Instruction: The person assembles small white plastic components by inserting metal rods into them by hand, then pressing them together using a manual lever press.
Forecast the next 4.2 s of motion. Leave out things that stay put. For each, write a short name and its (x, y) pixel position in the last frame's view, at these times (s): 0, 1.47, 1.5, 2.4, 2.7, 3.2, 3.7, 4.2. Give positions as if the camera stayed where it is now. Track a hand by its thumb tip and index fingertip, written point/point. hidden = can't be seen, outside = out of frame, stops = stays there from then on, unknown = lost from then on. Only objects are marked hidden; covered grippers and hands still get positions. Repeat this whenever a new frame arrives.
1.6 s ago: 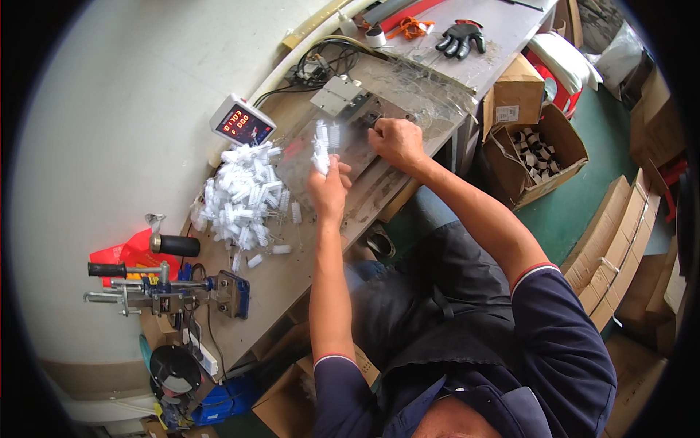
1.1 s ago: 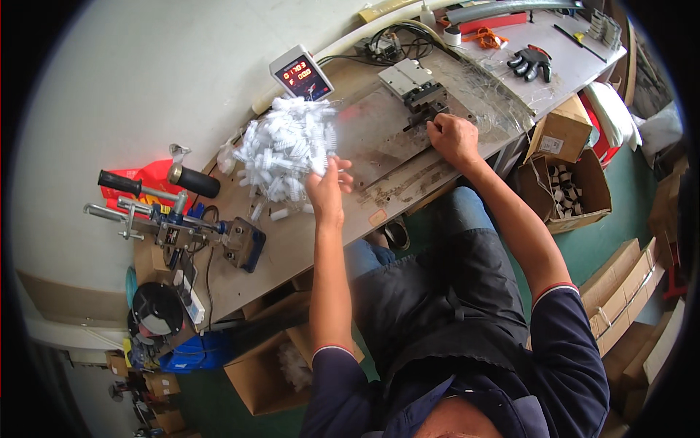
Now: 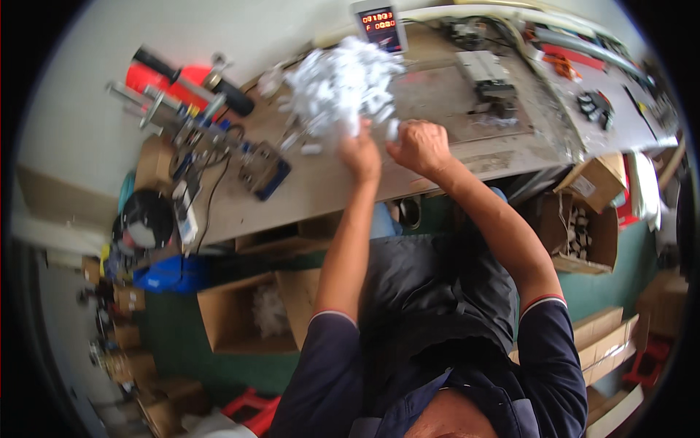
bunch of small white brushes: (350, 113) (370, 112) (370, 112) (427, 100) (469, 104) (476, 108) (457, 109) (464, 111)
small white wire-stem brush: (392, 129) (497, 113) (497, 113) (493, 109) (493, 109) (488, 111) stops
left hand: (358, 119)/(356, 115) (373, 122)/(374, 120) (373, 121)/(374, 120) (419, 117)/(420, 114) (452, 119)/(451, 113) (458, 118)/(455, 115) (448, 118)/(446, 110) (451, 121)/(451, 113)
right hand: (397, 140)/(407, 140) (501, 127)/(504, 129) (502, 127)/(504, 129) (495, 118)/(500, 126) (495, 119)/(500, 126) (496, 117)/(501, 124) (496, 121)/(495, 115) (490, 120)/(493, 115)

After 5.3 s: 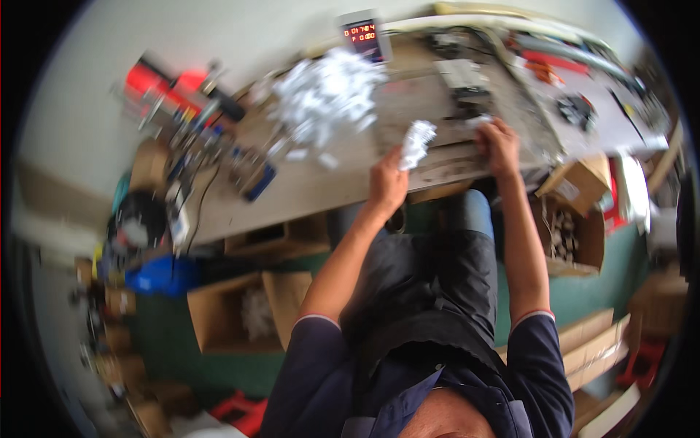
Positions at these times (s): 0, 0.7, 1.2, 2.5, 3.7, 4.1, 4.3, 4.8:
bunch of small white brushes: (417, 143) (252, 307) hidden hidden hidden hidden hidden hidden
small white wire-stem brush: (479, 123) (455, 131) (342, 226) (242, 164) stops
press lever with black grip: (159, 69) hidden hidden hidden (227, 138) (224, 141) (223, 140) (249, 147)
left hand: (401, 160)/(407, 151) (254, 305)/(248, 306) (340, 241)/(344, 233) (237, 173)/(241, 165) stops
right hand: (482, 125)/(481, 132) (450, 134)/(450, 144) (344, 226)/(346, 231) (142, 34)/(149, 58) (252, 156)/(241, 164) (246, 154)/(236, 161) (244, 150)/(235, 158) (263, 168)/(255, 172)

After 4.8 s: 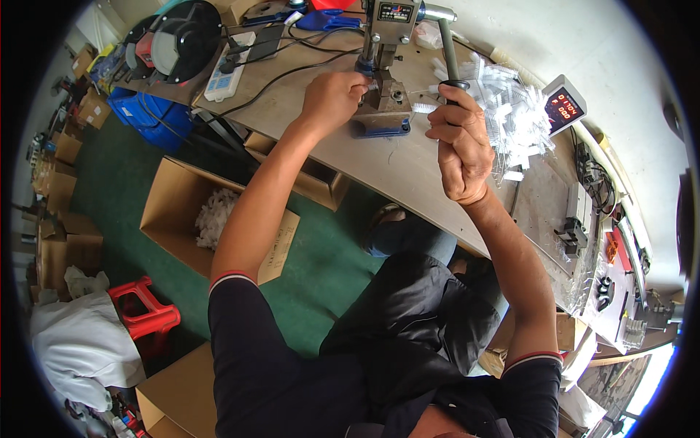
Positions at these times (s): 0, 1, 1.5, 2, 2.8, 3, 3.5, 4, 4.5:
small white wire-stem brush: (371, 85) (356, 94) (284, 122) hidden hidden hidden hidden hidden hidden
small white wire-stem brush: (469, 179) (469, 179) (469, 179) (469, 179) (443, 178) (445, 176) (463, 125) (543, 184) (563, 249)
press lever with black grip: (458, 107) (444, 112) hidden hidden hidden hidden hidden outside outside
left hand: (361, 86)/(367, 85) (355, 85)/(359, 80) (278, 132)/(277, 122) (237, 239)/(229, 228) (251, 248)/(248, 242) (255, 248)/(250, 241) (261, 248)/(254, 238) (316, 241)/(318, 232) (539, 216)/(545, 216)
right hand: (446, 140)/(437, 135) (423, 141)/(426, 145) (521, 138)/(535, 104) (479, 178)/(463, 168) (459, 173)/(450, 166) (459, 173)/(447, 163) (464, 139)/(468, 138) (532, 196)/(525, 197) (555, 258)/(554, 259)

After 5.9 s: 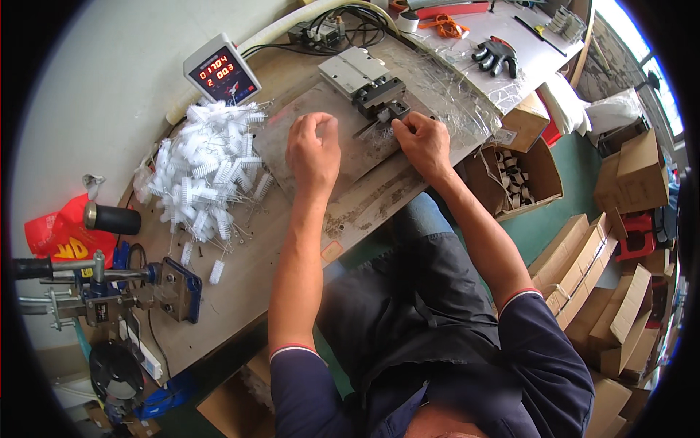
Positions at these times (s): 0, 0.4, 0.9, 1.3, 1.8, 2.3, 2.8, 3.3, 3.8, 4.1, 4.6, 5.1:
small white wire-stem brush: (386, 132) (384, 127) (379, 117) (379, 118) (378, 132) (303, 119) (210, 181) hidden hidden hidden hidden hidden
small white wire-stem brush: hidden hidden hidden hidden hidden hidden hidden hidden hidden hidden (273, 170) (384, 118)
left hand: (332, 120)/(328, 118) (361, 134)/(355, 131) (358, 133)/(353, 130) (346, 130)/(340, 131) (360, 137)/(358, 135) (299, 137)/(296, 133) (214, 187)/(210, 182) (214, 184)/(209, 181) (209, 187)/(208, 185) (212, 184)/(210, 182) (210, 186)/(209, 183) (220, 182)/(215, 179)
right hand: (397, 123)/(403, 131) (392, 125)/(400, 131) (393, 124)/(400, 129) (396, 123)/(397, 116) (390, 129)/(387, 128) (360, 144)/(358, 131) (256, 191)/(264, 185) (259, 191)/(258, 184) (259, 179)/(266, 177) (264, 192)/(270, 187) (291, 173)/(297, 171) (393, 133)/(397, 134)

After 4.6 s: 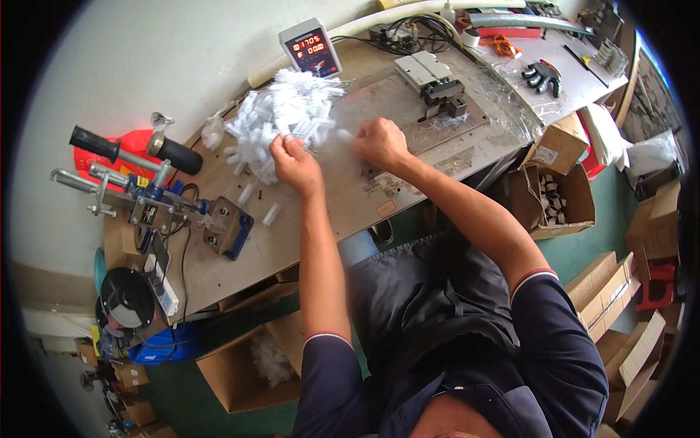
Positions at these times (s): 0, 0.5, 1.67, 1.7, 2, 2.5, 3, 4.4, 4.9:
small white wire-stem brush: hidden hidden hidden hidden (394, 112) (399, 122) (404, 133) (260, 239) (199, 236)
small white wire-stem brush: (345, 137) (444, 112) (442, 110) (442, 109) (440, 110) (435, 114) (426, 122) (269, 214) (211, 229)
left hand: (288, 136)/(286, 134) (296, 136)/(291, 133) (310, 136)/(308, 135) (316, 135)/(313, 133) (389, 126)/(386, 123) (421, 124)/(422, 117) (395, 141)/(390, 140) (266, 249)/(272, 251) (207, 242)/(212, 243)
right hand: (360, 142)/(364, 142) (450, 125)/(453, 128) (449, 119)/(453, 123) (448, 119)/(452, 124) (447, 119)/(450, 124) (446, 120)/(448, 123) (438, 125)/(433, 121) (283, 228)/(281, 217) (208, 163)/(214, 156)

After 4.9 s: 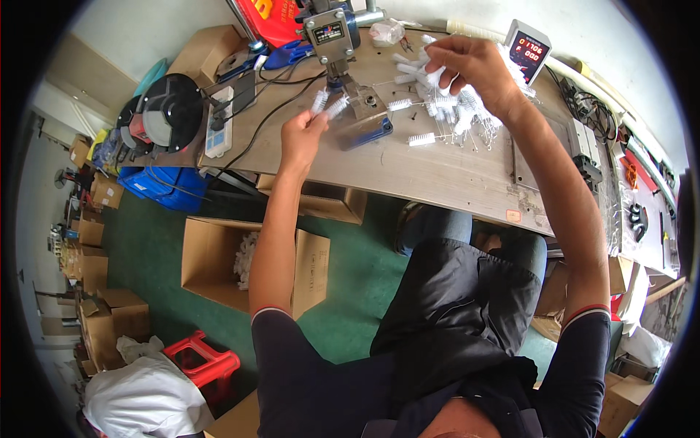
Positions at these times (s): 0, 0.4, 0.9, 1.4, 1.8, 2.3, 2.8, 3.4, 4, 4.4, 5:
small white wire-stem brush: (319, 102) (324, 94) (334, 95) (332, 94) (330, 96) (330, 97) (328, 98) (326, 98) (305, 114) (231, 231) hidden
small white wire-stem brush: (338, 106) (341, 101) (343, 99) (342, 99) (340, 101) (337, 102) (335, 102) (331, 102) (312, 115) (238, 228) hidden
press lever with black grip: hidden hidden hidden hidden (427, 71) (414, 95) (407, 105) (402, 105) (419, 70) outside hidden
left hand: (324, 114)/(326, 119) (327, 109)/(327, 117) (327, 109)/(323, 110) (330, 106)/(322, 112) (328, 108)/(323, 111) (325, 108)/(320, 111) (322, 108)/(317, 108) (319, 108)/(317, 104) (302, 131)/(299, 136) (243, 238)/(243, 237) (304, 284)/(294, 276)
right hand: (432, 53)/(427, 53) (405, 0)/(404, 5) outside outside (418, 94)/(403, 85) (411, 124)/(399, 120) (407, 128)/(397, 128) (398, 132)/(393, 127) (423, 95)/(411, 91) (456, 63)/(442, 13) (544, 191)/(542, 183)

